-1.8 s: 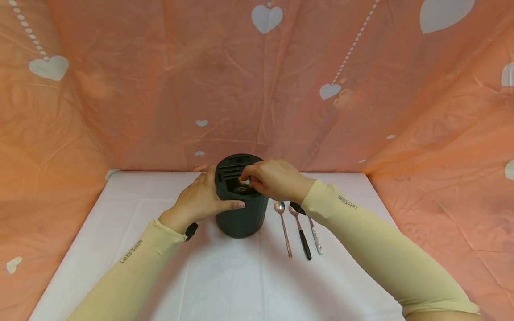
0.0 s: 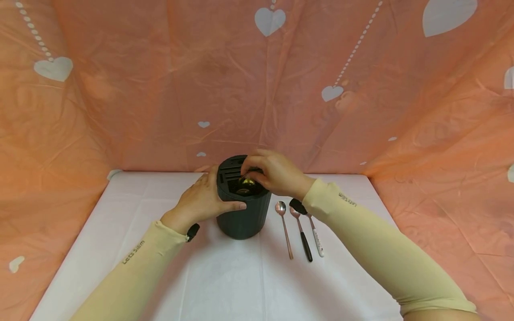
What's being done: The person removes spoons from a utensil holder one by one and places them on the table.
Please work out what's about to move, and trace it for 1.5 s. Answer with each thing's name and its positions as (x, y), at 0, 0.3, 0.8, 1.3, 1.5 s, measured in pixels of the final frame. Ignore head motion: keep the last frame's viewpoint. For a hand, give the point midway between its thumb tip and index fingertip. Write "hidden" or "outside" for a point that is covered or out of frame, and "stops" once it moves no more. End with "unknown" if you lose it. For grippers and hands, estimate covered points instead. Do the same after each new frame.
silver spoon with plain white handle: (245, 177) (241, 176) (241, 178) (256, 165) (268, 162)
right hand: (241, 176) (246, 169) (246, 164) (266, 145) (280, 139)

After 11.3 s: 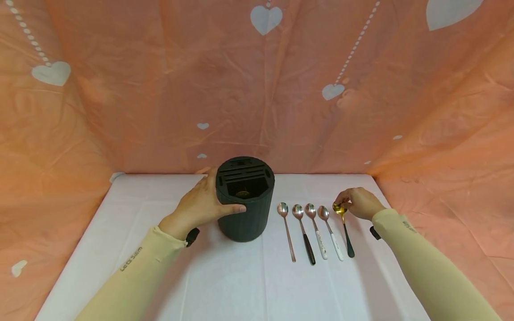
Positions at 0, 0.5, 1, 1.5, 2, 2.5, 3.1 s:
right hand: (335, 207) (333, 210) (334, 211) (334, 211) (335, 211) (339, 204) (330, 180)

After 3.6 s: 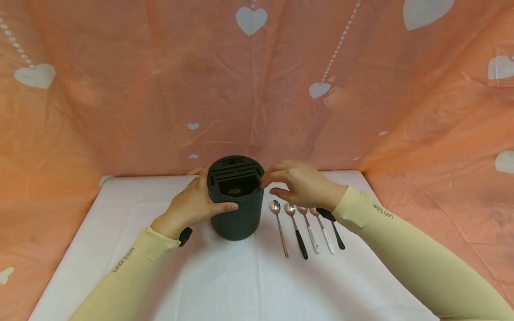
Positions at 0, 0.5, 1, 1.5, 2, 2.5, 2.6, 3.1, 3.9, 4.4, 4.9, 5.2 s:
long all-gold spoon: (234, 192) hidden hidden hidden (237, 187) (238, 184) stops

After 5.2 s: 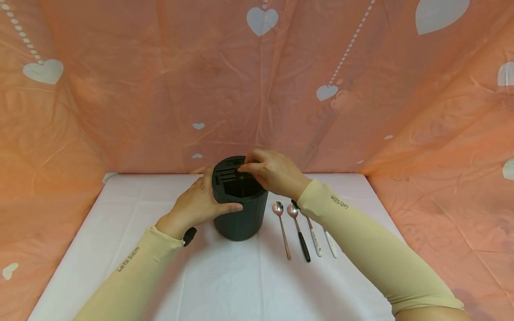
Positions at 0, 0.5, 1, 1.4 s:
right hand: (241, 171) (242, 169) (244, 165) (248, 157)

